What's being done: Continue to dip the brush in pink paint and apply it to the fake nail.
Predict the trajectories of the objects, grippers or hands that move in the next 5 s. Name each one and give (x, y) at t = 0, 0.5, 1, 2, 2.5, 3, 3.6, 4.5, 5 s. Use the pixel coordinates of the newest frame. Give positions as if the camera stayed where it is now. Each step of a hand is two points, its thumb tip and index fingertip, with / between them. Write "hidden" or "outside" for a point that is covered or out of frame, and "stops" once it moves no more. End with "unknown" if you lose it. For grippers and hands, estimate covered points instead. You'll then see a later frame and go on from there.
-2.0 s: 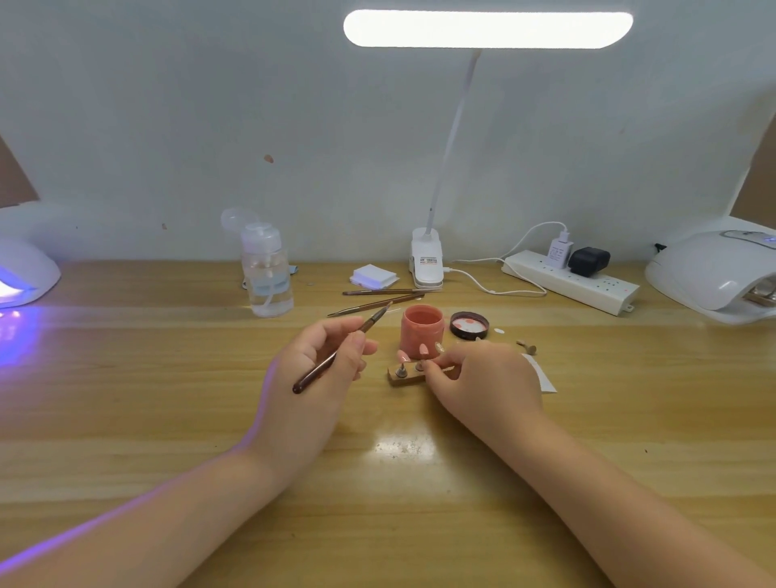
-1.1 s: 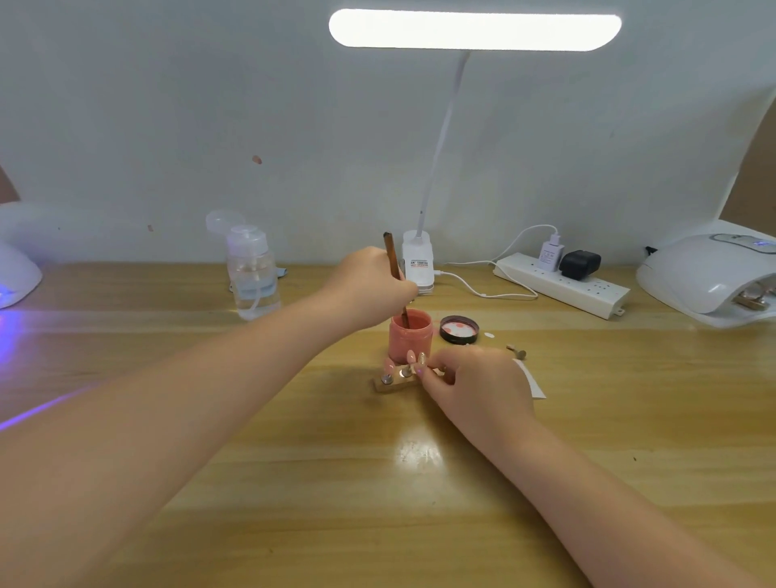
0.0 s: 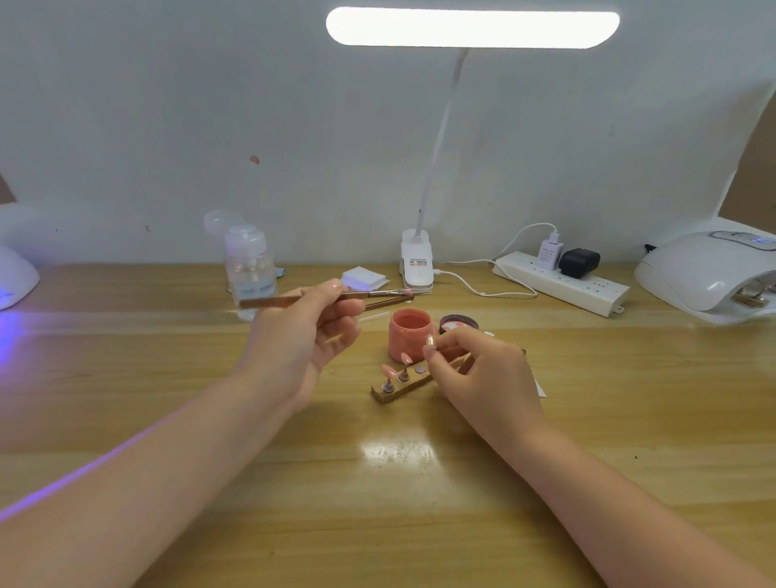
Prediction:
brown-handled nail brush: (330, 298) (334, 340) (340, 333) (372, 366) (368, 374) (375, 364) (373, 369) (360, 338) (396, 271)
fake nail on metal stand: (430, 344) (441, 348) (439, 331) (440, 330) (445, 327) (442, 327) stops
left hand: (340, 285)/(345, 293) (344, 322)/(353, 327) (365, 323)/(369, 318) (399, 360)/(415, 347) (390, 359)/(404, 357) (404, 355)/(422, 344) (395, 362)/(414, 350) (380, 321)/(393, 326) (401, 276)/(400, 282)
right hand: (429, 349)/(427, 353) (431, 353)/(436, 359) (430, 339)/(430, 340) (438, 338)/(435, 333) (442, 335)/(438, 330) (440, 334)/(439, 324) (439, 335)/(436, 324) (436, 336)/(432, 330) (435, 341)/(435, 338)

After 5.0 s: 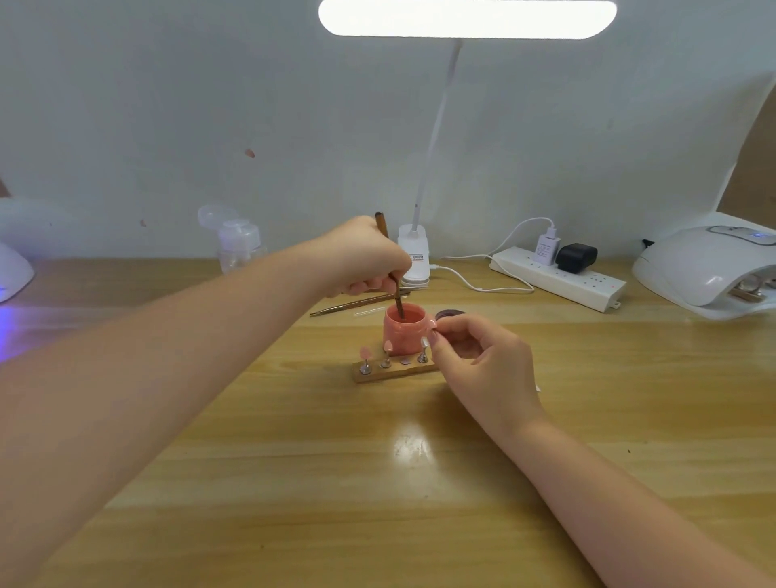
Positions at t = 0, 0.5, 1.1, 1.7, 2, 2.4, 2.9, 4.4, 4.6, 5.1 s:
brown-handled nail brush: (390, 265) (353, 262) (327, 300) (347, 366) (347, 370) (332, 332) (347, 349) (397, 278) (378, 275) (313, 276)
left hand: (396, 270)/(395, 276) (358, 267)/(365, 272) (337, 290)/(353, 288) (370, 347)/(385, 342) (373, 354)/(387, 350) (343, 321)/(357, 318) (364, 338)/(376, 330) (401, 287)/(407, 295) (387, 272)/(394, 283) (323, 268)/(338, 274)

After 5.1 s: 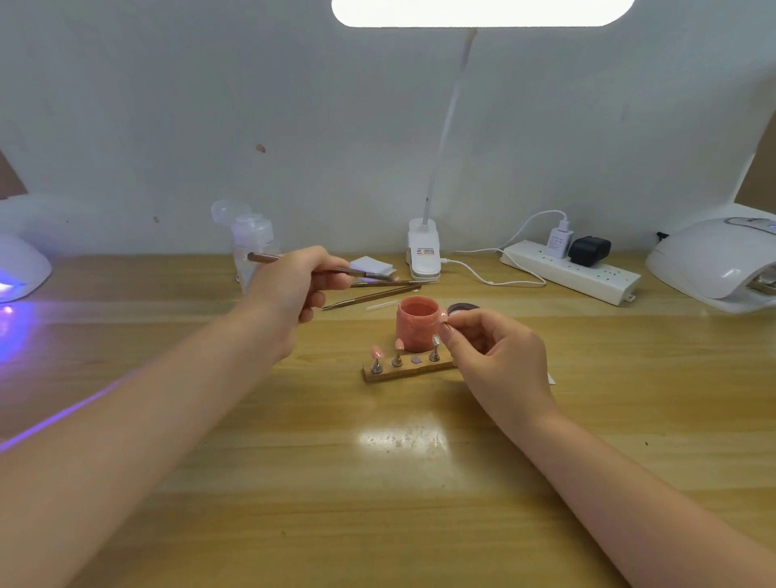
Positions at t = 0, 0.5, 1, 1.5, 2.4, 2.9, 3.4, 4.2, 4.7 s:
brown-handled nail brush: (327, 269) (378, 350) (368, 363) (366, 344) (365, 366) (366, 349) (363, 362) (410, 271) (347, 274)
left hand: (337, 262)/(352, 267) (397, 346)/(415, 336) (394, 347)/(408, 345) (385, 331)/(399, 328) (389, 351)/(403, 349) (387, 336)/(399, 329) (391, 345)/(401, 343) (416, 271)/(422, 285) (349, 274)/(357, 279)

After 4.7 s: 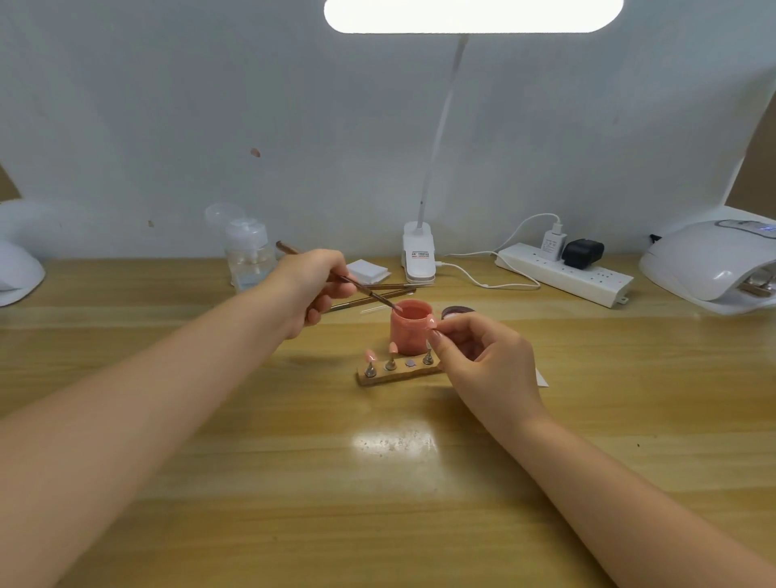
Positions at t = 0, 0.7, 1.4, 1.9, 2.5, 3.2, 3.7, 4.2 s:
brown-handled nail brush: (341, 278) (370, 360) (367, 362) (349, 360) (345, 368) (350, 368) (346, 375) (391, 268)
left hand: (343, 277)/(351, 283) (391, 354)/(407, 347) (388, 353)/(404, 347) (374, 342)/(389, 341) (372, 348)/(390, 347) (375, 351)/(392, 350) (376, 355)/(390, 361) (398, 267)/(398, 283)

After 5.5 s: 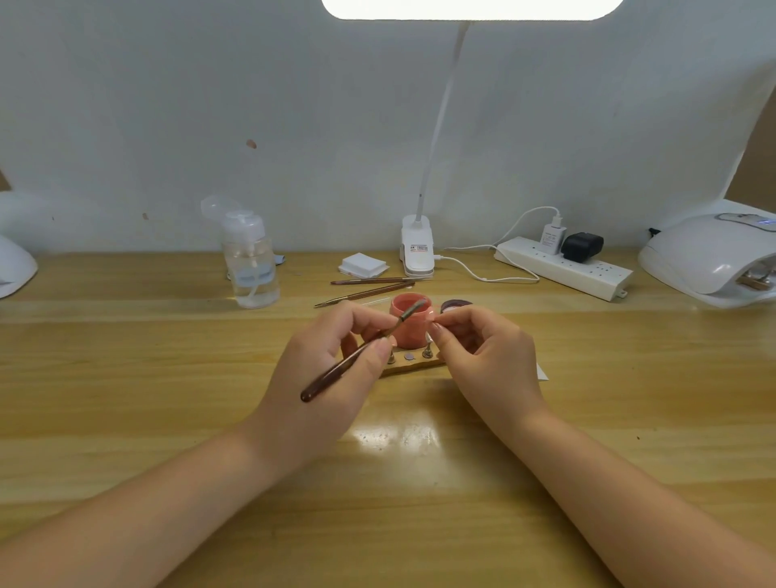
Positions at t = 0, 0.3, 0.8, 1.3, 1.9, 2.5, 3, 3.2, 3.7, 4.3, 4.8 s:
brown-handled nail brush: (366, 348) (363, 349) (367, 353) (364, 350) (363, 359) (349, 347) (348, 363) (332, 336) (322, 333) (322, 334) (323, 324)
fake nail on metal stand: (432, 319) (434, 319) (433, 319) (432, 319) (431, 320) (434, 318) (435, 316) (444, 311) (405, 339) (404, 348) (404, 348)
left hand: (390, 343)/(401, 327) (391, 334)/(403, 326) (392, 339)/(406, 331) (395, 338)/(405, 327) (388, 346)/(406, 337) (372, 328)/(387, 328) (381, 341)/(398, 342) (349, 319)/(368, 320) (331, 316)/(350, 315) (332, 319)/(352, 319) (331, 309)/(349, 309)
right hand: (432, 329)/(431, 322) (433, 327)/(432, 322) (432, 326)/(429, 317) (430, 325)/(429, 317) (431, 328)/(426, 319) (430, 327)/(429, 321) (430, 328)/(430, 320) (438, 322)/(437, 317) (407, 336)/(408, 344) (425, 343)/(427, 351) (419, 344)/(417, 343)

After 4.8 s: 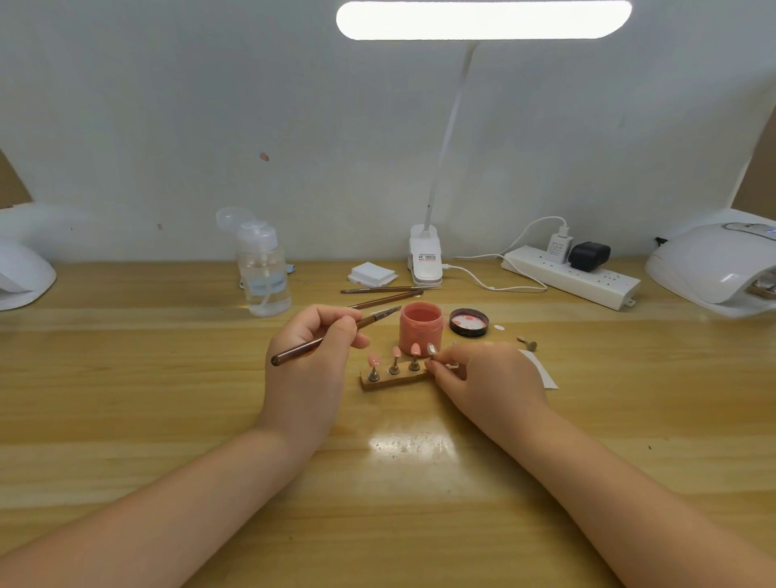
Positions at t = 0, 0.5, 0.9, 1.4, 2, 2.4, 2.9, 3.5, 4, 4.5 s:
brown-handled nail brush: (337, 333) (401, 276) (408, 277) (371, 260) (330, 281) (374, 361) (376, 366) (374, 372) (373, 379) (371, 380)
fake nail on metal stand: (432, 355) (440, 342) (443, 336) stops
left hand: (344, 318)/(362, 319) (407, 276)/(406, 298) (414, 278)/(418, 286) (373, 258)/(383, 267) (338, 277)/(351, 281) (395, 349)/(410, 339) (397, 355)/(414, 344) (396, 356)/(414, 350) (395, 360)/(411, 357) (399, 361)/(411, 363)
right hand: (429, 353)/(427, 352) (438, 351)/(442, 355) (442, 347)/(441, 347) (439, 348)/(439, 349) (440, 345)/(436, 346) (440, 342)/(437, 337) stops

